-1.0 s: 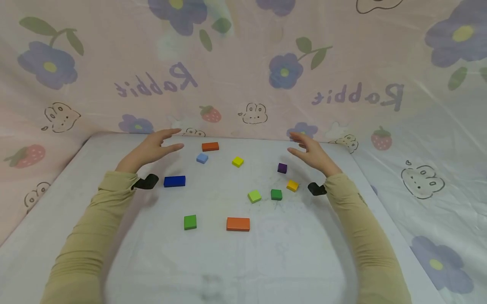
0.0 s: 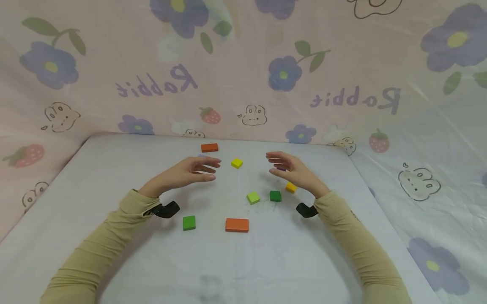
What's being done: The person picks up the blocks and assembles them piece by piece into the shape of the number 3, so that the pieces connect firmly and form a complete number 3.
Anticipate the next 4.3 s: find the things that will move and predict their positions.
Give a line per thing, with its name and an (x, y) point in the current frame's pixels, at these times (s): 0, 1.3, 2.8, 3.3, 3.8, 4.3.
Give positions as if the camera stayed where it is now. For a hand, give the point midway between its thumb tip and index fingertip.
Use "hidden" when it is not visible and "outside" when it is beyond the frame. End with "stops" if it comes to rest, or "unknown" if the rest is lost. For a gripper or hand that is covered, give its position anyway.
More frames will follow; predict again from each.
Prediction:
orange rectangular block: (237, 225) (237, 225) (237, 225) (237, 224) (229, 198) (224, 177)
lime green square block: (253, 198) (253, 198) (253, 197) (253, 197) (253, 187) (247, 176)
left hand: (219, 171) (239, 217) (238, 226) (236, 227) (230, 202) (225, 180)
right hand: (271, 164) (253, 196) (254, 197) (253, 198) (253, 188) (247, 178)

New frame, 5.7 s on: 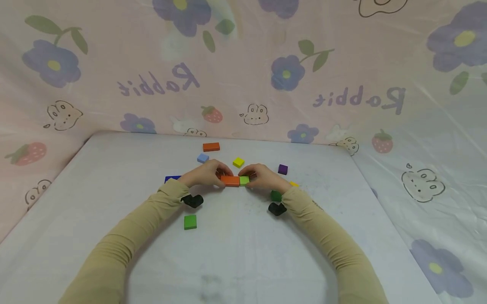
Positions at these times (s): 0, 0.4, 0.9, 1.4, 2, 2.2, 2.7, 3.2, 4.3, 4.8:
bright yellow square block: (238, 162) (238, 162) (238, 162) (238, 162) (238, 162) (238, 162) (238, 162) (238, 162) (250, 160) (251, 166)
right hand: (244, 181) (244, 182) (244, 181) (248, 165) (250, 156) (248, 157) (243, 160) (240, 162) (252, 160) (255, 167)

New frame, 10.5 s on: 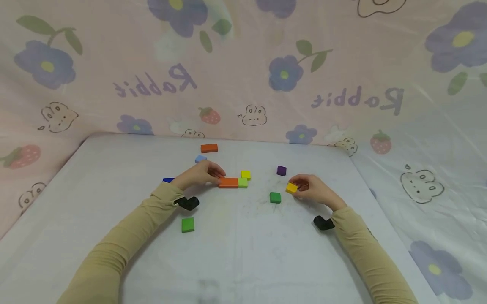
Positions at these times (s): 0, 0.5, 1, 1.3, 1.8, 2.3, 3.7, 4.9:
amber yellow square block: (291, 188) (291, 180) (278, 179) (266, 183) (254, 191) (251, 195) (248, 192) (249, 191)
right hand: (294, 189) (293, 181) (280, 180) (268, 185) (256, 191) (253, 196) (252, 193) (254, 189)

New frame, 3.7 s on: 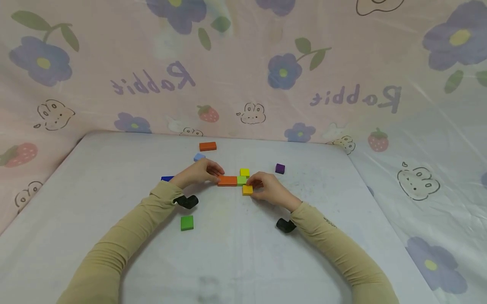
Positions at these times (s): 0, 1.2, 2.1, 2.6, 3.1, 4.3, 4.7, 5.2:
right hand: (251, 191) (253, 187) (275, 188) (277, 195) (275, 197) unknown

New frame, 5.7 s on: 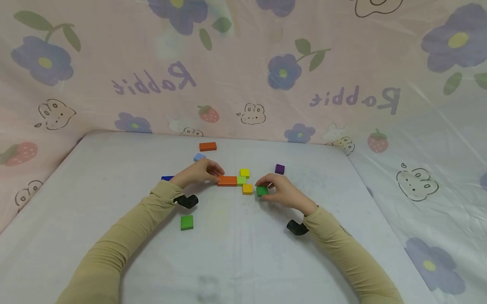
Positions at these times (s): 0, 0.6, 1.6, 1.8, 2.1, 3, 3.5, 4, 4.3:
dark green square block: (262, 191) (253, 195) (245, 202) stops
right hand: (261, 193) (251, 197) (245, 204) (245, 203) (245, 202) stops

